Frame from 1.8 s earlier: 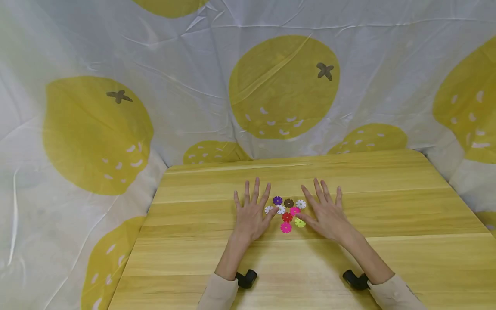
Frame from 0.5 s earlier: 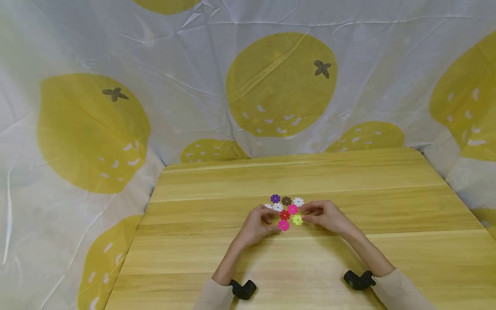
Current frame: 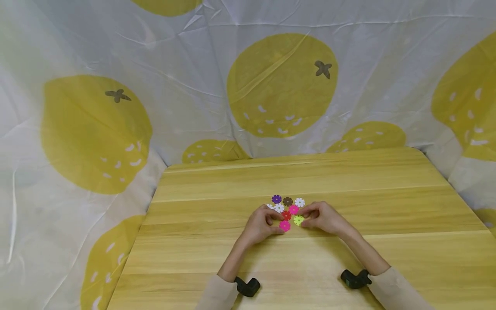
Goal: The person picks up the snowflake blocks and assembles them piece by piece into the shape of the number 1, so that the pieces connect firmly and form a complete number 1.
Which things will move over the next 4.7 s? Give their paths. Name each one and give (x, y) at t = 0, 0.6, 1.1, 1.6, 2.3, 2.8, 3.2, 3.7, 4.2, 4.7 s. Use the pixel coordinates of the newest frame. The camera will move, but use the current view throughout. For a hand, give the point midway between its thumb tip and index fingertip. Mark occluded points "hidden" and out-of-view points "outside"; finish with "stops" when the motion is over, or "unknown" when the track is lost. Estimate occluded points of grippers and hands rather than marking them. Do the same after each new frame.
pink snowflake block: (285, 226) (285, 226) (283, 224) (281, 222) (282, 216) (284, 215) stops
left hand: (279, 227) (279, 227) (278, 225) (276, 222) (278, 215) stops

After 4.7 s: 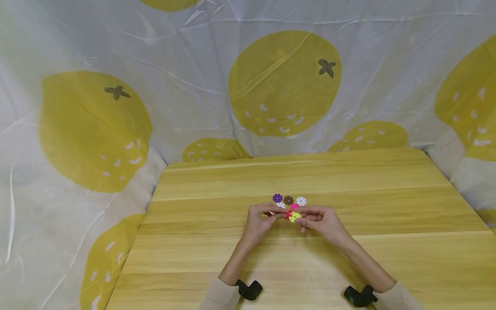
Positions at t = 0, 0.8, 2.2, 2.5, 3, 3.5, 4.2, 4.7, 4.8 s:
pink snowflake block: (288, 214) (287, 208) (267, 203) (269, 204) (273, 205) (274, 206) stops
yellow snowflake block: (295, 216) (296, 211) (276, 209) (277, 209) (281, 211) (283, 211) stops
white snowflake block: (301, 201) (301, 201) (301, 201) (301, 202) (304, 209) (296, 213) stops
left hand: (283, 213) (284, 209) (268, 202) (270, 206) (274, 209) stops
right hand: (292, 216) (292, 213) (298, 202) (297, 203) (300, 208) (292, 213) stops

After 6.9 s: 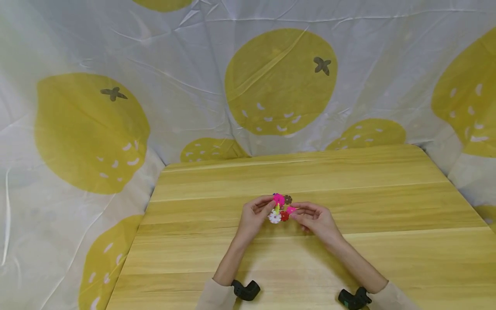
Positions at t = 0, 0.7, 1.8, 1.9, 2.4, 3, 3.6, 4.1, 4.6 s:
pink snowflake block: (279, 200) (272, 203) (274, 199) (274, 198) (276, 202) (276, 201) (279, 206) stops
yellow snowflake block: (277, 208) (267, 212) (270, 206) (268, 207) (272, 210) (272, 211) stops
white snowflake block: (274, 217) (263, 218) (265, 214) (263, 214) (267, 215) (266, 215) (265, 217) hidden hidden
right hand: (287, 211) (291, 209) (286, 210) (287, 211) (290, 211) (287, 201) (286, 202) (284, 208) (283, 207)

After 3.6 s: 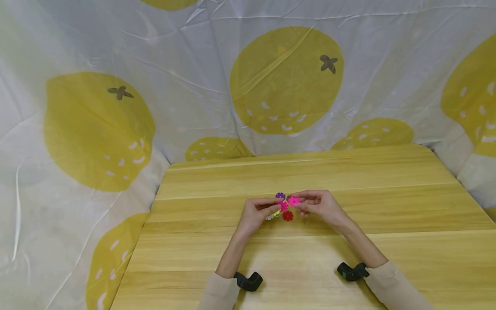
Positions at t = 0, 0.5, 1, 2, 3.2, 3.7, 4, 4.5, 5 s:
pink snowflake block: (284, 206) (285, 209) (285, 210) (283, 208) (269, 208) stops
yellow snowflake block: (277, 213) (275, 214) (275, 214) (273, 208) (260, 210) stops
pink snowflake block: (295, 201) (292, 208) (291, 207) (291, 208) (276, 205) (277, 207) (277, 208) stops
right hand: (290, 202) (289, 208) (287, 206) (287, 209) (285, 216) (283, 217) (284, 220) (287, 219) (287, 209)

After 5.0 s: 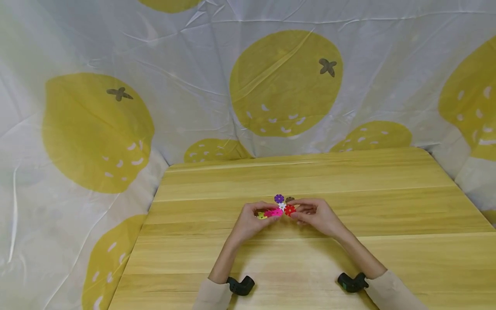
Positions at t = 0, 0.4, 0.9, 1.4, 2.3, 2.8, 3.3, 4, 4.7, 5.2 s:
pink snowflake block: (269, 214) (269, 214) (270, 214) (272, 214) (273, 213) (268, 216) (260, 217) stops
pink snowflake block: (277, 213) (277, 214) (278, 214) (281, 214) (281, 216) (277, 216) (269, 215) stops
red snowflake block: (289, 210) (288, 211) (288, 212) (290, 213) (290, 215) (285, 214) (276, 213) stops
brown snowflake block: (290, 199) (290, 199) (290, 199) (290, 199) (290, 199) (290, 199) (290, 199) (290, 201) (292, 206) (295, 208)

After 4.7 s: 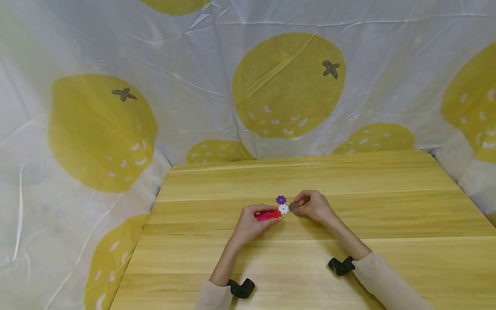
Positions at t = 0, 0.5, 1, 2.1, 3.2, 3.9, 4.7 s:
brown snowflake block: (294, 207) (297, 209) (295, 211) (290, 215) (288, 213) (285, 213) (272, 214)

